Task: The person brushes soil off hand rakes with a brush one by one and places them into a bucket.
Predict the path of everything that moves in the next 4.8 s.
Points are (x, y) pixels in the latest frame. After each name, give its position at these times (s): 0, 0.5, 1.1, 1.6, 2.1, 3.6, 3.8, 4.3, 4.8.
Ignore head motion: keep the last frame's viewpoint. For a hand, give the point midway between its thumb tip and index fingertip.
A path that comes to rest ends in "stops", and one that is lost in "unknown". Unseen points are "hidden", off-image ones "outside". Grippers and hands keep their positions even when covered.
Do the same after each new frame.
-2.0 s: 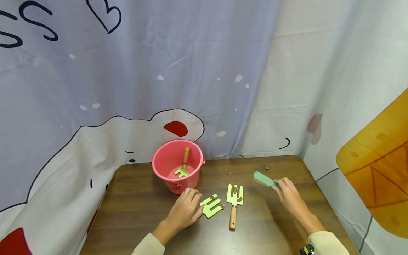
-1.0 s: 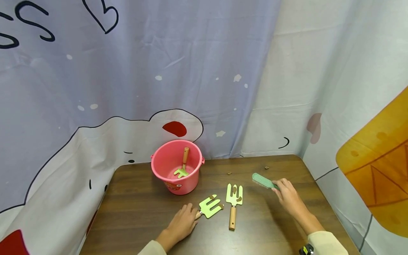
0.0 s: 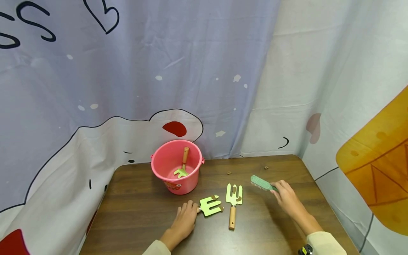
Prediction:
green hand rake with wooden handle: (203, 208) (204, 200) (206, 188) (209, 181) (214, 177) stops
green scrub brush: (266, 185) (265, 185) (259, 182) (252, 178) (241, 176) (242, 175) (245, 174) (238, 175) (233, 180)
left hand: (194, 213) (196, 204) (201, 189) (205, 182) (208, 179) stops
right hand: (269, 187) (268, 187) (263, 184) (255, 180) (245, 179) (245, 177) (248, 175) (242, 178) (236, 182)

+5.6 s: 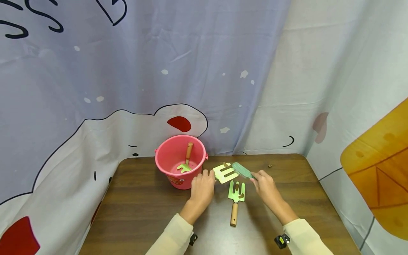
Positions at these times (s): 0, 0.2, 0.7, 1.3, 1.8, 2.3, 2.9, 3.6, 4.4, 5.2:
green scrub brush: (246, 173) (252, 171) (242, 172) (239, 176) (244, 172) (252, 171) (239, 172) (236, 173) (244, 170) (237, 173)
right hand: (250, 174) (254, 173) (246, 175) (242, 177) (249, 175) (255, 174) (243, 174) (240, 174) (248, 172) (241, 175)

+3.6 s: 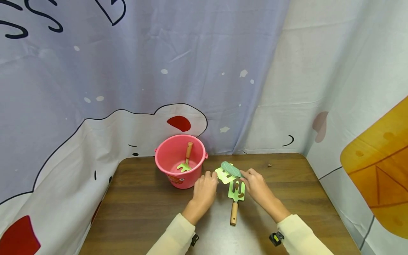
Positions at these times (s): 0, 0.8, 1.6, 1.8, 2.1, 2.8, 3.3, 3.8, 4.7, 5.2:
green scrub brush: (236, 172) (243, 169) (237, 173) (237, 173) (242, 173) (250, 170) (249, 168) (250, 166) (240, 175) (234, 180)
right hand: (240, 174) (247, 171) (241, 174) (241, 175) (246, 174) (254, 172) (253, 170) (255, 170) (245, 177) (238, 182)

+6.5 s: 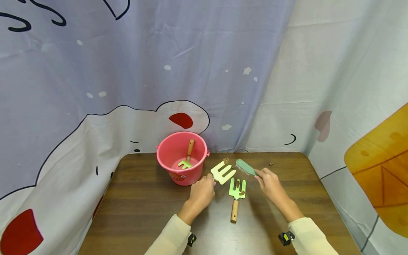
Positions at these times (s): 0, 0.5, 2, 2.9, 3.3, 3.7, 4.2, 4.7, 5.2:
green scrub brush: (249, 169) (237, 175) (246, 171) (250, 171) (246, 170) (236, 173) (233, 174) (239, 171) (245, 168)
right hand: (254, 172) (242, 177) (250, 174) (254, 174) (250, 173) (241, 175) (238, 176) (243, 173) (249, 171)

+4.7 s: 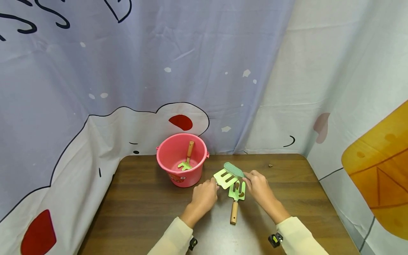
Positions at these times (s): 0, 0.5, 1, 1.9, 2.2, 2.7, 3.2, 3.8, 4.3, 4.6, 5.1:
green hand rake with wooden handle: (219, 180) (218, 180) (218, 180) (218, 181) (213, 176) (197, 165) (179, 157) (173, 154) (173, 154) (176, 162) (180, 165)
green scrub brush: (238, 172) (245, 170) (237, 174) (244, 171) (252, 172) (260, 174) (266, 176) (271, 178) stops
left hand: (216, 185) (215, 185) (215, 186) (214, 186) (210, 182) (195, 172) (177, 165) (170, 160) (170, 155) (173, 155) (178, 158)
right hand: (243, 175) (249, 173) (241, 177) (248, 174) (255, 174) (263, 177) (271, 179) (275, 181) stops

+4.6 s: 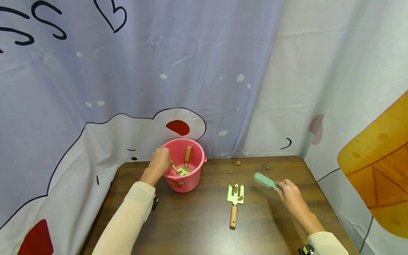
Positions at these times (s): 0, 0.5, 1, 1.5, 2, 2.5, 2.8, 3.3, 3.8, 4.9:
green hand rake with wooden handle: (173, 166) (177, 170) (179, 169) (183, 164) (185, 164) stops
left hand: (171, 160) (175, 163) (180, 159) (181, 154) (180, 153) (182, 154) (184, 154) (189, 156) (203, 164) (226, 192)

